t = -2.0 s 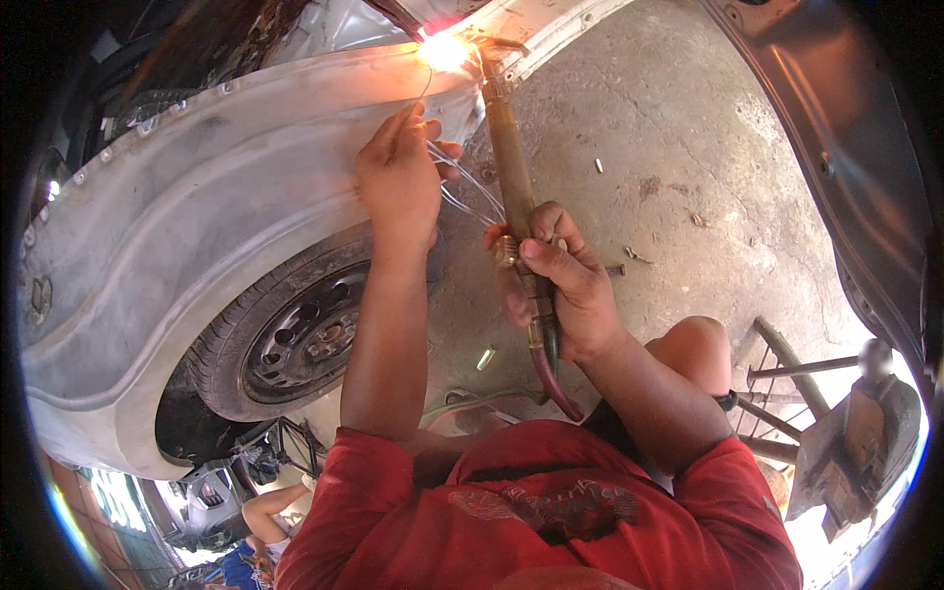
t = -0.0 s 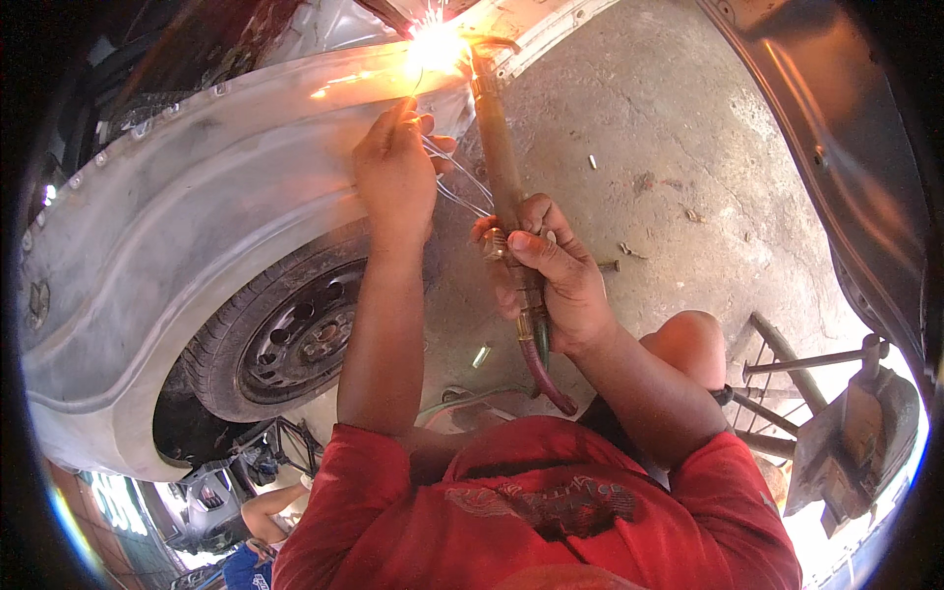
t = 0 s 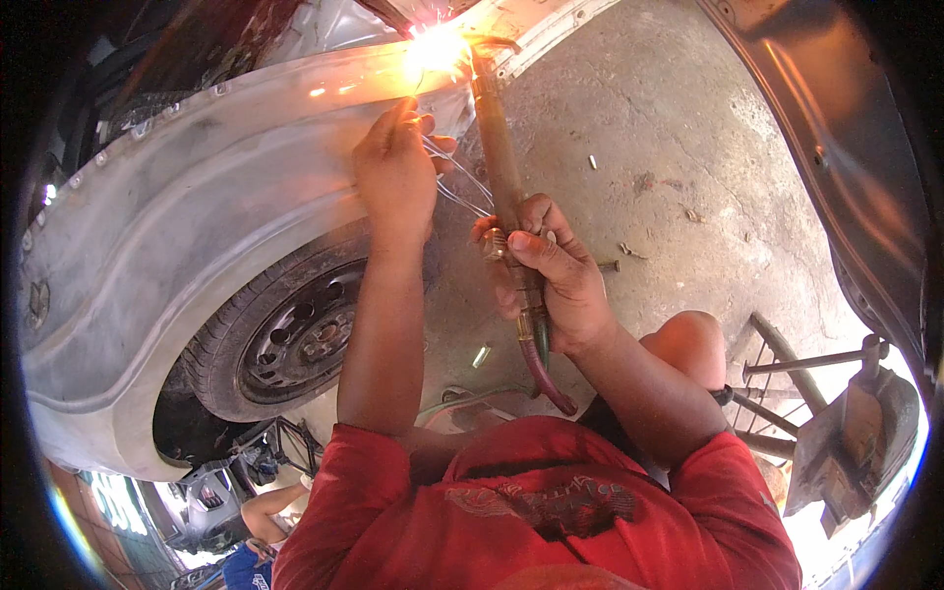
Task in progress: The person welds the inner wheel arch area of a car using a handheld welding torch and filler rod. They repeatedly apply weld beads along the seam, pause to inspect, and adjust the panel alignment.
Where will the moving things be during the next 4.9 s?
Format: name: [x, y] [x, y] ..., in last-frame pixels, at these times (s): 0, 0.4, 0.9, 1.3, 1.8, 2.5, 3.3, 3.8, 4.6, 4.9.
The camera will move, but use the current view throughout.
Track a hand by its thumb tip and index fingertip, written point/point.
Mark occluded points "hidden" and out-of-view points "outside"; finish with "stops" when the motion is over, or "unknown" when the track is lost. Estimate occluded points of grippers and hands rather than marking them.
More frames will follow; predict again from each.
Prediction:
brass gas welding torch: [504, 184] [504, 177] [502, 177] [511, 183] [614, 214] [594, 217] [559, 238] [534, 251] [574, 236] [571, 221]
thin bent filler wire: [437, 153] [438, 145] [436, 144] [424, 153] [448, 221] [455, 206] [501, 275] [509, 260] [523, 234] [523, 234]
left hand: [411, 115]/[421, 103] [412, 110]/[422, 99] [412, 112]/[421, 98] [407, 128]/[414, 107] [459, 246]/[457, 222] [461, 236]/[459, 215] [503, 291]/[497, 284] [510, 293]/[508, 279] [429, 193]/[407, 175] [431, 190]/[407, 168]
right hand: [519, 231]/[528, 228] [518, 224]/[526, 219] [517, 222]/[525, 218] [523, 236]/[532, 227] [601, 236]/[613, 234] [585, 253]/[596, 249] [548, 267]/[558, 268] [540, 275]/[552, 274] [571, 253]/[566, 238] [570, 238]/[571, 220]

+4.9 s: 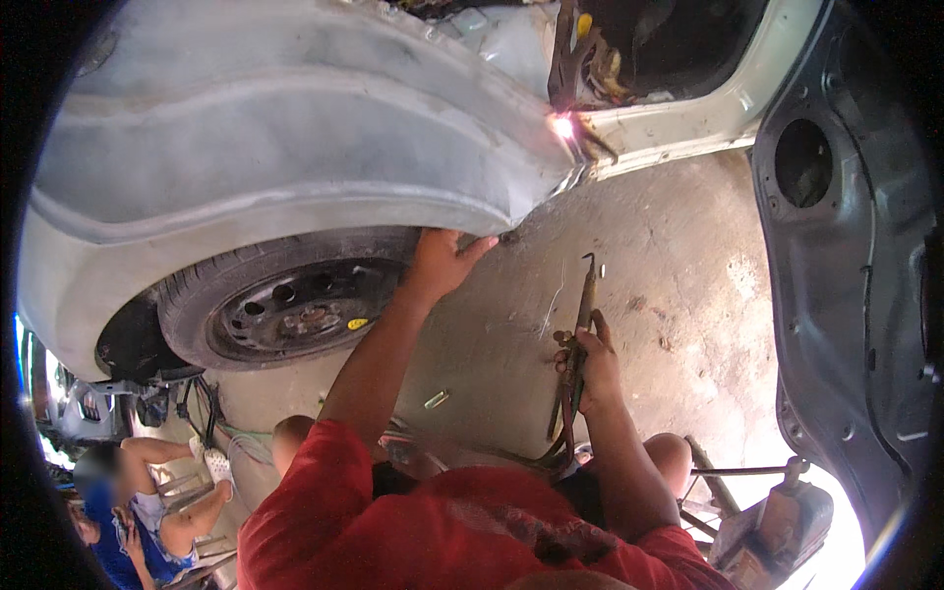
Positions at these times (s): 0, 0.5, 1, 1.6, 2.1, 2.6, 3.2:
brass gas welding torch: [584, 317] [628, 314] [628, 328] [645, 260] [657, 320] stops
rusty corrugated metal sheet: [485, 10] [485, 10] [485, 10] [485, 10] [485, 10] outside outside
left hand: [494, 242]/[481, 212] [492, 244]/[480, 218] [424, 416]/[437, 341] [640, 500]/[705, 471] unknown
right hand: [582, 331]/[583, 316] [632, 320]/[622, 321] [629, 337]/[618, 350] [644, 352]/[646, 356] [727, 247]/[747, 248] outside unknown

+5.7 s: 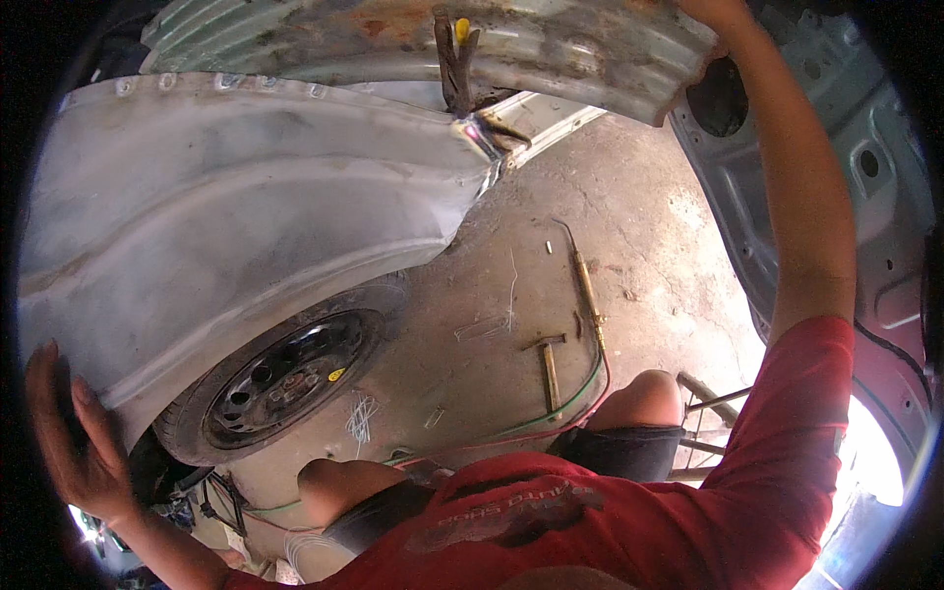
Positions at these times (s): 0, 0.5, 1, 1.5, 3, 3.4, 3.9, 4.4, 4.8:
rusty corrugated metal sheet: [443, 44] [414, 1] [454, 74] stops
left hand: [68, 387]/[50, 354] [77, 386]/[54, 349] [70, 387]/[48, 359] [145, 413]/[113, 390] [95, 367]/[78, 346] [97, 360]/[79, 340] [95, 359]/[80, 339] [92, 361]/[77, 343] [87, 365]/[71, 352]
right hand: outside outside [698, 251]/[711, 206] unknown

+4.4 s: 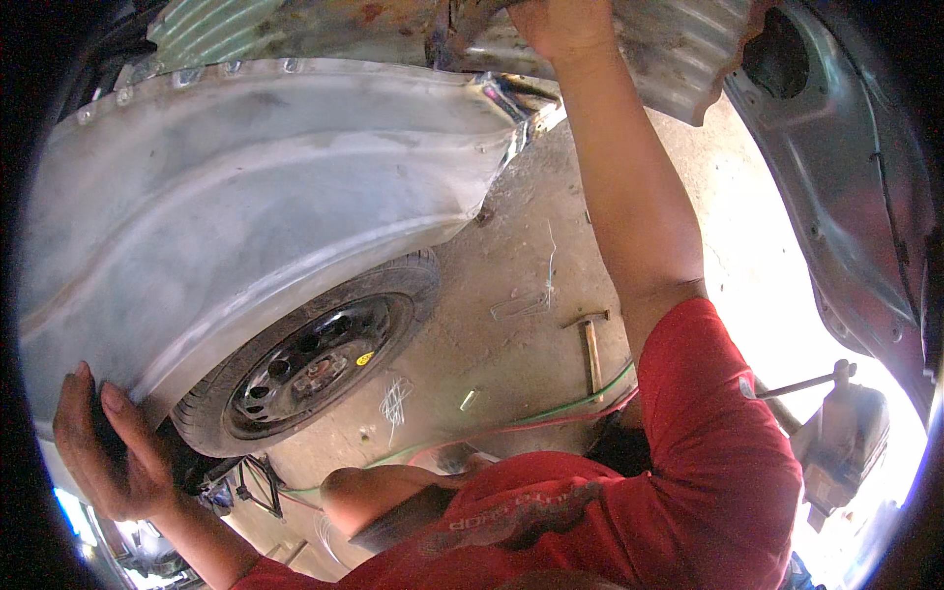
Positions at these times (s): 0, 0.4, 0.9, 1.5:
locking pliers with yellow tab: [465, 21] [462, 31] [458, 42] [431, 38]

